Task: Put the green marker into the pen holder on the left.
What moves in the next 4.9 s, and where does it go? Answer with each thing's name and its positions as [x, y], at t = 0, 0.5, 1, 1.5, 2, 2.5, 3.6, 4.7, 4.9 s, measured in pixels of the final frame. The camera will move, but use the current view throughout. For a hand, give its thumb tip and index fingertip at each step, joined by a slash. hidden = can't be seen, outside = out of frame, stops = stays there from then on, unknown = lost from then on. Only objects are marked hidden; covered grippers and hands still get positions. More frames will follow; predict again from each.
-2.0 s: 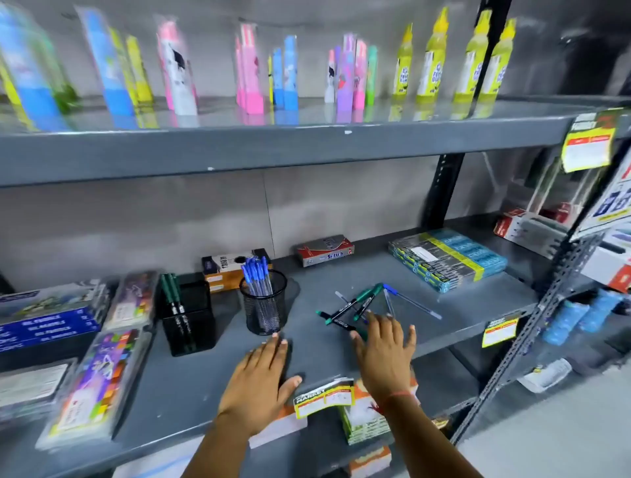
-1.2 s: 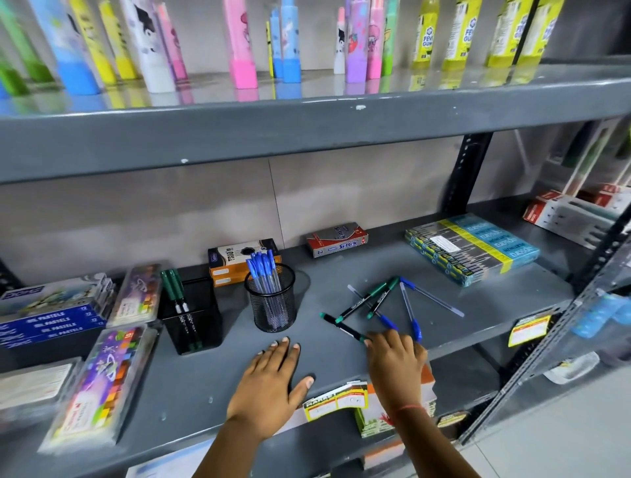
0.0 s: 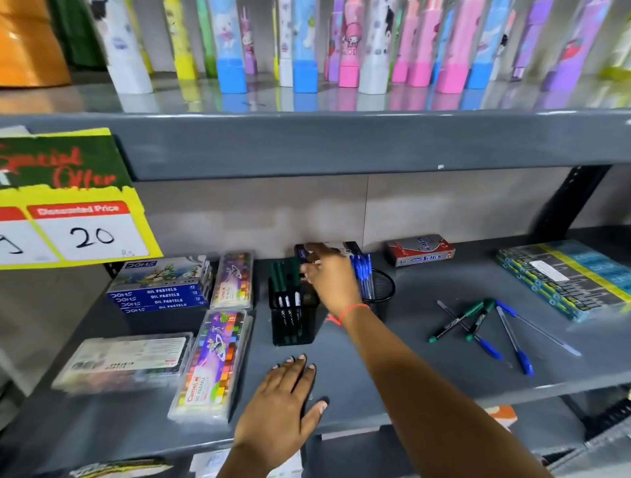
green marker: [479, 319] [479, 319] [482, 313] [500, 287] [315, 235] [302, 288] hidden hidden hidden
green marker: [456, 322] [456, 322] [456, 322] [456, 322] [456, 322] hidden [416, 294] [300, 261] [302, 284]
left hand: [324, 425]/[311, 385] [325, 399]/[314, 361] [322, 396]/[313, 357] stops
right hand: [306, 265]/[305, 249] [465, 331]/[479, 325] [473, 334]/[471, 323] [481, 321]/[481, 311] [303, 266]/[306, 275] [408, 273]/[408, 265] [437, 313]/[438, 300] [294, 278]/[305, 296] [307, 279]/[304, 291]

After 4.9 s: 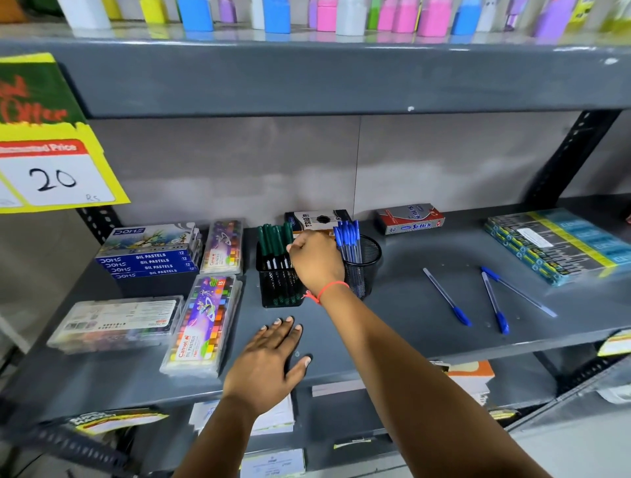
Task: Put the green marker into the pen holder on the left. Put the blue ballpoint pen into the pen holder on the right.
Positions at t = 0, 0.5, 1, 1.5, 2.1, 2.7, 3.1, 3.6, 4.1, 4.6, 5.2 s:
blue ballpoint pen: [447, 297] [441, 286] [425, 236] [364, 244] hidden hidden hidden hidden hidden hidden hidden
blue ballpoint pen: [494, 303] [494, 303] [494, 303] [494, 303] [449, 293] [423, 275] [368, 222] [346, 262] [346, 262] [346, 262] hidden
blue ballpoint pen: [518, 292] [518, 292] [518, 292] [518, 292] [518, 292] [518, 292] [518, 292] [518, 292] [499, 285] [417, 215] [356, 226]
left hand: [308, 353]/[301, 316] [308, 353]/[301, 316] [318, 346]/[308, 311] [330, 342]/[317, 306] stops
right hand: [294, 244]/[291, 255] [430, 304]/[456, 287] [427, 234]/[425, 232] [358, 233]/[366, 209] [466, 308]/[466, 298] [434, 288]/[438, 269] [370, 227]/[380, 186] [452, 274]/[454, 265] [500, 303]/[518, 285] [405, 218]/[411, 217] [320, 259]/[337, 223]

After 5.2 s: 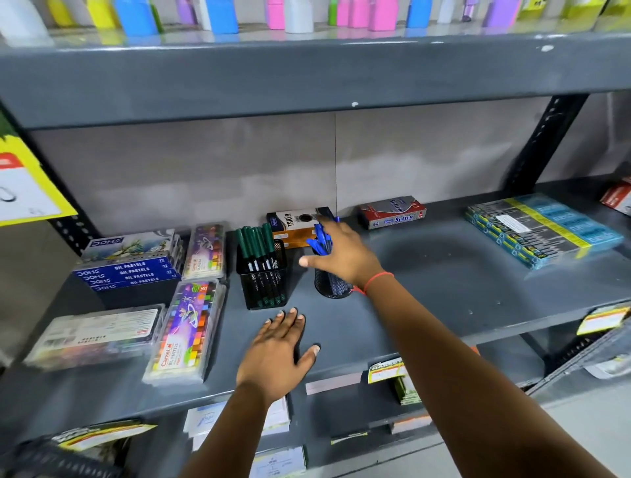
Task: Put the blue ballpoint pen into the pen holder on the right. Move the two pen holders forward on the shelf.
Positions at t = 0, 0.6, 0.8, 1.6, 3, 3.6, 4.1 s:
blue ballpoint pen: [333, 223] [334, 233] [342, 229] [349, 236] hidden hidden hidden
square black mesh pen holder: [263, 279] [263, 279] [263, 279] [263, 279] [271, 290] [303, 319] [303, 313]
round black mesh pen holder: [333, 274] [333, 274] [333, 274] [333, 274] [360, 278] [385, 301] [385, 301]
left hand: [316, 341]/[302, 307] [315, 341]/[301, 306] [315, 340]/[301, 305] [313, 338]/[295, 307] [297, 301]/[250, 292] [333, 332]/[288, 324] [335, 330]/[288, 318]
right hand: [300, 258]/[316, 221] [331, 226]/[334, 221] [337, 220]/[343, 208] [352, 216]/[347, 208] [334, 292]/[377, 263] [358, 316]/[397, 281] [365, 322]/[416, 280]

